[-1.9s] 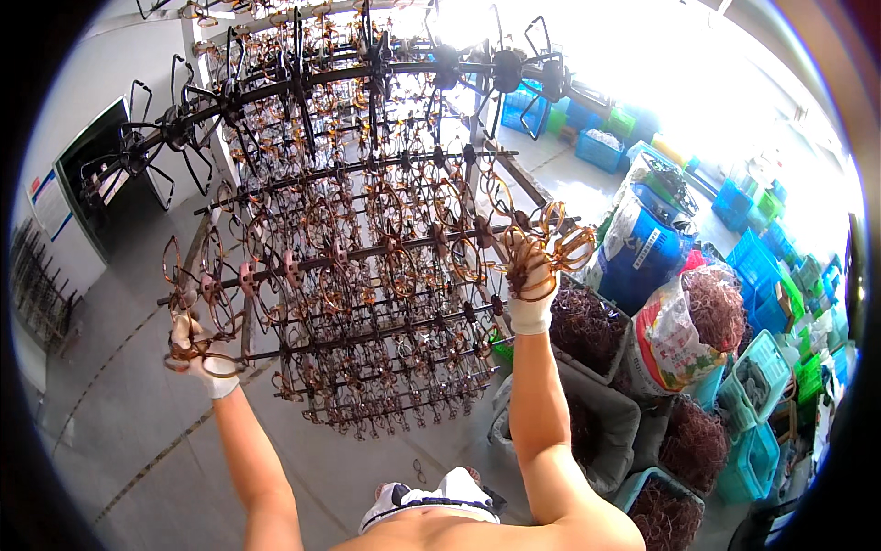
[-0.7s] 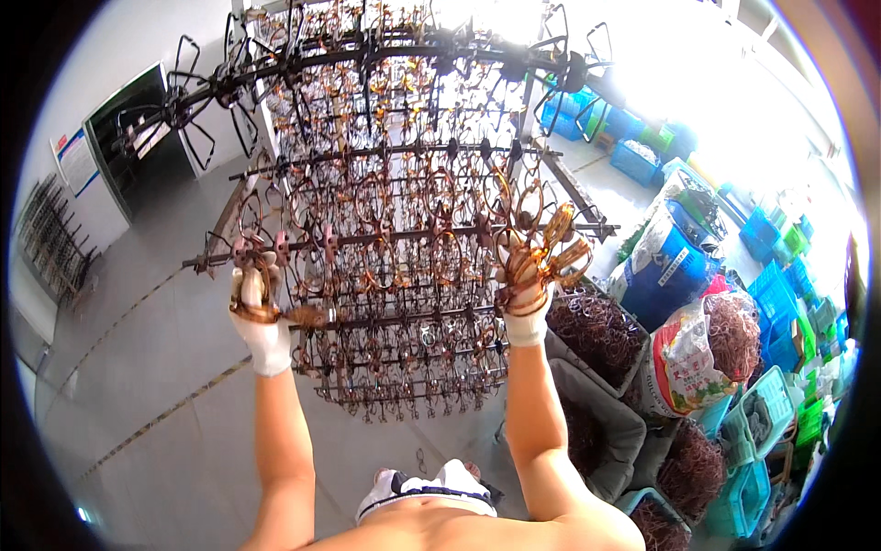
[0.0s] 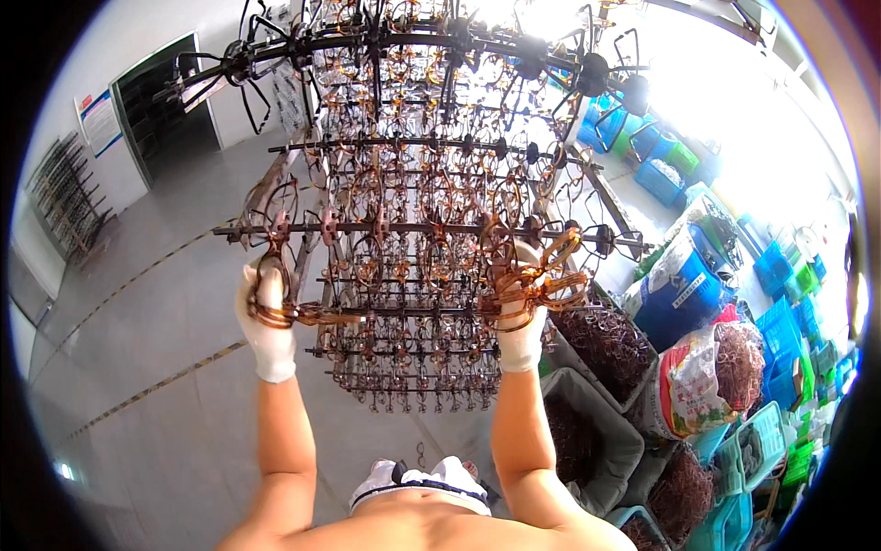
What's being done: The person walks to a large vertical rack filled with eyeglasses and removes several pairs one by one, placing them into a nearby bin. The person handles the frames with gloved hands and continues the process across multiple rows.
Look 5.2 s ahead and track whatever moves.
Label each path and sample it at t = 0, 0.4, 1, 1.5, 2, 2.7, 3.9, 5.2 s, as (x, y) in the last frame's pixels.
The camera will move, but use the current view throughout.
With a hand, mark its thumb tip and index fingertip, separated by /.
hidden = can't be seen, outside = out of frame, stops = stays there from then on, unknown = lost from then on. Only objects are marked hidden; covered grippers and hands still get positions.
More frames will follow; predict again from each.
bunch of amber eyeglass frames: (289, 309) (371, 287) (354, 285) (340, 295) (346, 307) (358, 341) (326, 290) (531, 373)
bunch of amber eyeglass frames: (537, 280) (529, 266) (474, 269) (462, 277) (467, 272) (475, 315) (512, 293) (659, 386)
left hand: (280, 261)/(305, 261) (326, 254)/(350, 265) (317, 268)/(336, 280) (325, 283)/(345, 290) (336, 302)/(356, 304) (358, 330)/(378, 325) (298, 286)/(317, 254) (517, 400)/(541, 363)
right hand: (535, 279)/(522, 264) (521, 278)/(509, 263) (475, 273)/(453, 259) (477, 272)/(451, 260) (480, 277)/(451, 265) (462, 326)/(453, 298) (476, 293)/(467, 290) (626, 423)/(625, 434)

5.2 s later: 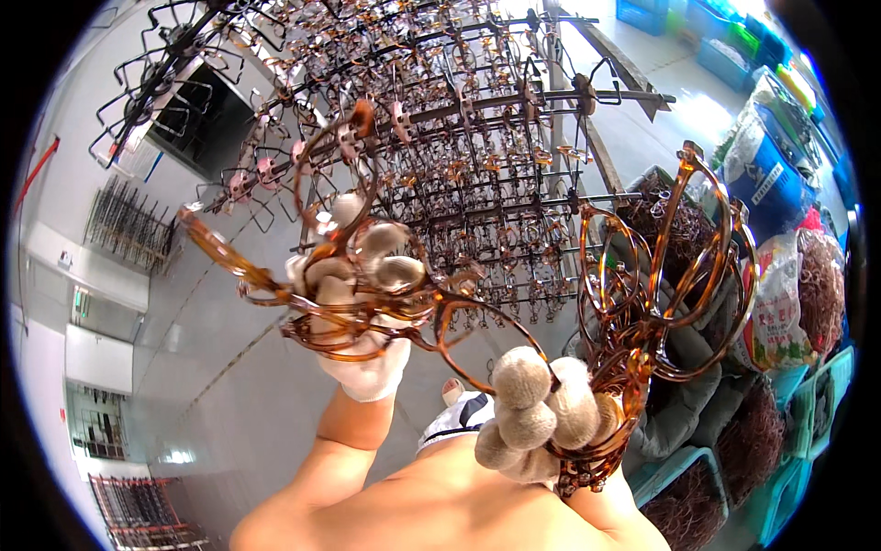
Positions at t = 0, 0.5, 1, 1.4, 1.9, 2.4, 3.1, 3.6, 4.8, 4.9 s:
bunch of amber eyeglass frames: (337, 282) (477, 335) (610, 303) hidden hidden hidden hidden hidden hidden hidden
bunch of amber eyeglass frames: (647, 317) (696, 364) (662, 355) hidden hidden hidden hidden hidden hidden hidden
bunch of amber eyeglass frames: hidden hidden hidden hidden hidden hidden (311, 252) (293, 245) (371, 247) (374, 245)
bunch of amber eyeglass frames: hidden hidden hidden hidden hidden (552, 206) (533, 216) (505, 225) (436, 233) (438, 234)
left hand: (329, 314)/(337, 268) (456, 355)/(465, 321) (631, 318)/(626, 315) (665, 334)/(659, 334) (472, 330)/(475, 332) (301, 250)/(313, 249) (297, 250)/(309, 244) (295, 252)/(304, 243) (368, 227)/(381, 217) (378, 225)/(389, 213)
right hand: (573, 374)/(569, 392) (603, 424)/(608, 426) (653, 366)/(643, 354) (674, 373)/(671, 384) (559, 276)/(560, 265) (555, 222)/(548, 221) (520, 221)/(510, 215) (492, 233)/(497, 224) (430, 231)/(423, 222) (430, 232)/(425, 228)

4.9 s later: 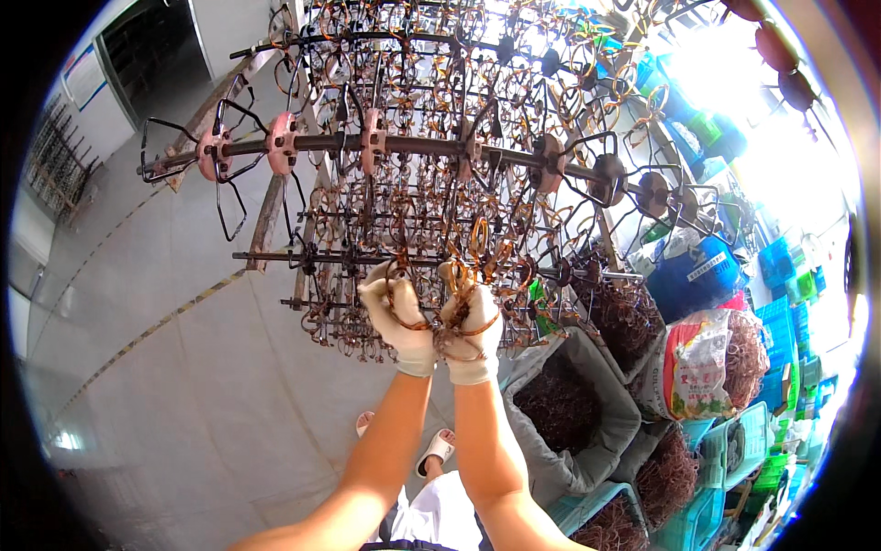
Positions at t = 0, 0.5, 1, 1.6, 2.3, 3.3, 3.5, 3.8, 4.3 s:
bunch of amber eyeglass frames: (406, 300) (370, 348) (322, 323) (291, 321) (285, 308) (344, 317) (338, 323) (365, 297) (349, 348)
bunch of amber eyeglass frames: (472, 292) (458, 335) (639, 309) (642, 292) (639, 303) (577, 327) (570, 293) (575, 291) (520, 302)
left hand: (420, 274)/(435, 258) (363, 330)/(375, 306) (325, 316)/(329, 296) (284, 305)/(295, 298) (261, 280)/(271, 275) (311, 278)/(324, 275) (301, 278)/(334, 266) (314, 281)/(347, 270) (308, 304)/(337, 312)
right hand: (461, 288)/(455, 281) (449, 348)/(455, 305) (620, 317)/(608, 323) (628, 288)/(618, 287) (627, 309)/(624, 299) (570, 323)/(564, 314) (566, 299)/(556, 284) (553, 303)/(548, 288) (520, 308)/(512, 298)

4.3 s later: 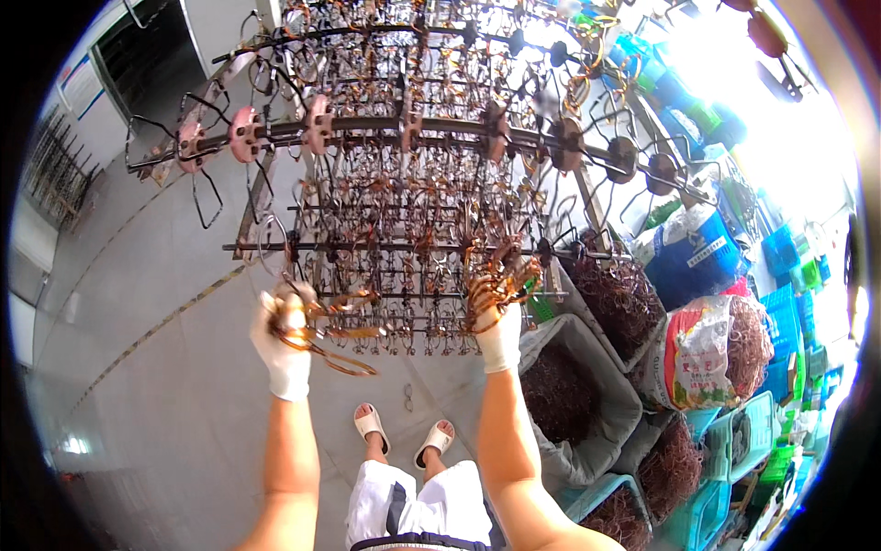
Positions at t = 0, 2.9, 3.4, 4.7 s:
bunch of amber eyeglass frames: (317, 325) (370, 298) (380, 284) (271, 285)
bunch of amber eyeglass frames: (498, 282) (472, 279) (461, 269) (617, 289)
left hand: (279, 283)/(305, 290) (331, 260)/(342, 262) (364, 263)/(384, 268) (257, 251)/(273, 237)
right hand: (498, 289)/(489, 279) (455, 287)/(449, 270) (453, 280)/(446, 271) (603, 305)/(596, 297)

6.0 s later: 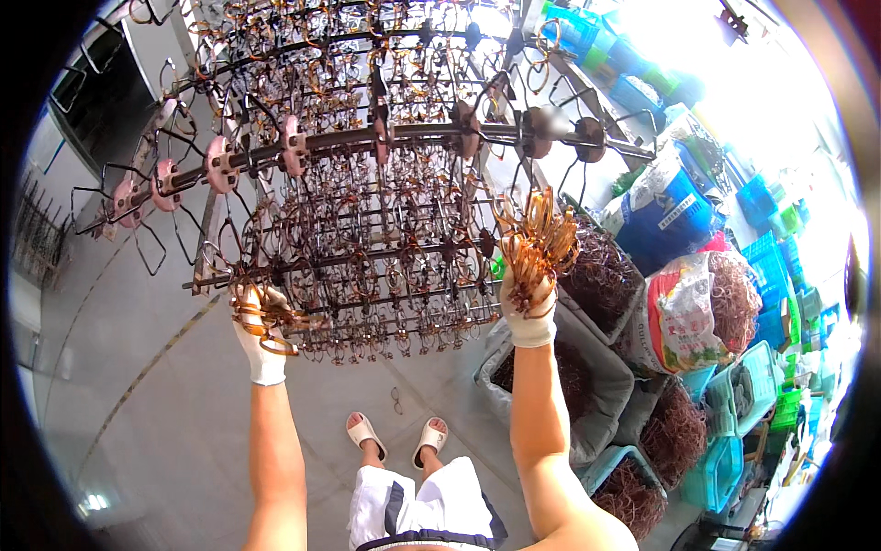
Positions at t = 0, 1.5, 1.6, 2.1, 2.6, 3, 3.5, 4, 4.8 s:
bunch of amber eyeglass frames: (268, 321) (299, 305) (294, 311) (358, 306) (349, 290) (369, 365) (346, 330) (419, 425) hidden
bunch of amber eyeglass frames: (537, 245) (505, 278) (475, 307) (469, 266) (448, 251) (460, 307) (463, 332) (478, 392) hidden
left hand: (230, 290)/(254, 298) (296, 280)/(306, 298) (277, 286)/(283, 304) (352, 276)/(365, 298) (344, 278)/(351, 292) (356, 338)/(363, 340) (334, 319)/(339, 309) (436, 404)/(443, 392) (374, 388)/(366, 386)
right hand: (519, 268)/(514, 258) (495, 280)/(482, 268) (476, 305)/(463, 290) (459, 286)/(446, 271) (441, 264)/(430, 251) (450, 330)/(437, 314) (438, 349)/(433, 322) (474, 412)/(471, 389) (502, 340)/(507, 327)

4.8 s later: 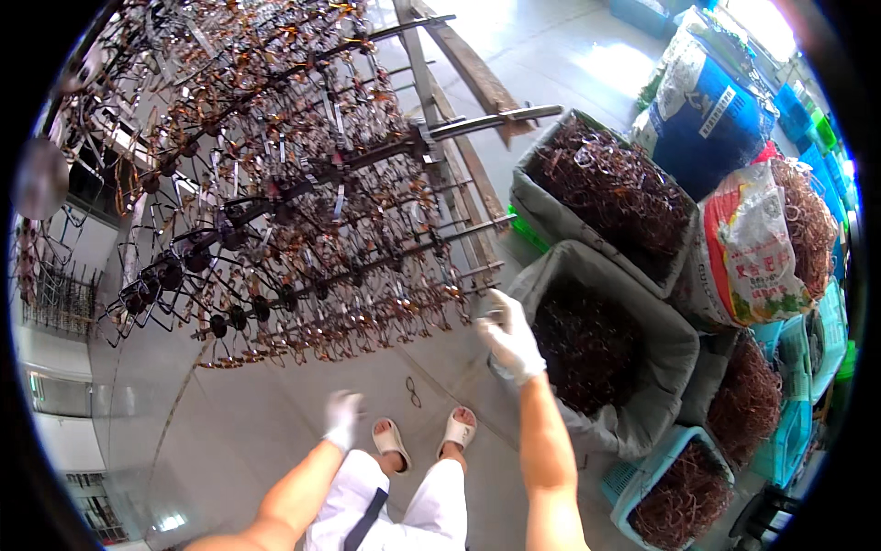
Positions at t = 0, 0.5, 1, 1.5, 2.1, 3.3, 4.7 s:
bunch of amber eyeglass frames: hidden hidden (201, 351) (188, 359) (196, 359) (236, 378) (404, 384)
bunch of amber eyeglass frames: hidden (436, 236) (428, 317) (443, 314) (407, 319) (354, 323) (434, 411)
left hand: (328, 400)/(324, 397) (197, 381)/(199, 373) (199, 363)/(208, 350) (203, 368)/(205, 355) (207, 372)/(204, 365) (218, 362)/(234, 362) (417, 378)/(423, 365)
right hand: (488, 321)/(495, 298) (457, 266)/(446, 255) (434, 302)/(419, 298) (409, 305)/(401, 317) (376, 304)/(365, 282) (335, 314)/(321, 309) (424, 394)/(424, 386)

